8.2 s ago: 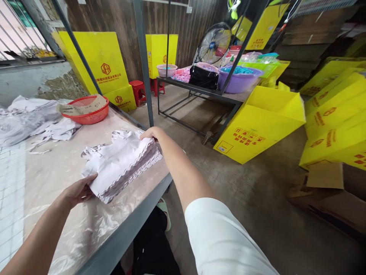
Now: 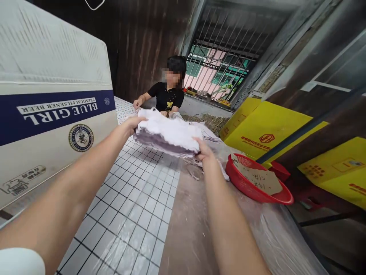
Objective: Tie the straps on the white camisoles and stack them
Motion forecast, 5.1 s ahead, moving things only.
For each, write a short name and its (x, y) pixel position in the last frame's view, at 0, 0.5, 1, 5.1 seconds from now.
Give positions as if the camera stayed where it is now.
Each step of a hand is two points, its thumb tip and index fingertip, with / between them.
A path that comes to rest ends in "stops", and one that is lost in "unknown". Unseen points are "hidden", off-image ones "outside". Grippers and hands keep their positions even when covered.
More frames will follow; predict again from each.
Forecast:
stack of white camisoles: (168, 133) (158, 164) (156, 166) hidden
left hand: (152, 122)/(149, 121) (139, 150)/(129, 139) (158, 150)/(157, 150) outside
right hand: (189, 138)/(187, 138) (181, 162)/(190, 157) (169, 153)/(171, 152) unknown

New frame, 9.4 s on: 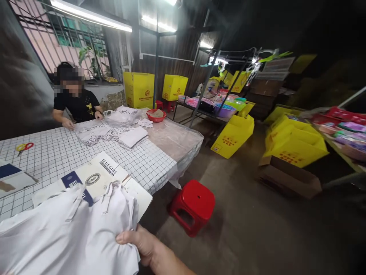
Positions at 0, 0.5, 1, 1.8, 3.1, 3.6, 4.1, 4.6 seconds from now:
stack of white camisoles: (71, 233) (159, 155) (153, 133) (156, 154) (163, 147) (169, 145) (160, 145) (160, 145)
white camisole: hidden hidden hidden hidden hidden hidden (159, 142) (154, 122)
right hand: (119, 243)/(111, 232) (174, 147)/(171, 151) (167, 129)/(165, 132) (169, 146)/(167, 146) (169, 154)/(169, 148) (172, 148)/(174, 151) (168, 135)/(169, 138) (168, 120)/(168, 123)

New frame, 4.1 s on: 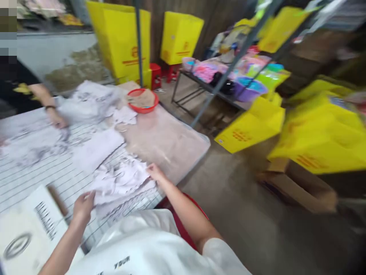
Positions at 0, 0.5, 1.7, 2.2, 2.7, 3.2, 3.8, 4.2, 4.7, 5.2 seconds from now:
stack of white camisoles: (123, 195) (123, 195) (115, 184) (116, 180) (114, 178) (112, 181) (108, 187) stops
white camisole: (121, 182) (105, 153) hidden hidden hidden hidden (120, 196) (119, 193) (119, 195) (121, 180)
right hand: (142, 163)/(144, 167) (138, 144)/(141, 144) (145, 187)/(145, 189) (142, 178)/(142, 179) (143, 181)/(144, 179) (142, 196)/(146, 192) (144, 201)/(147, 202) (146, 201)/(149, 199) (145, 196)/(149, 201) (155, 158)/(159, 162)

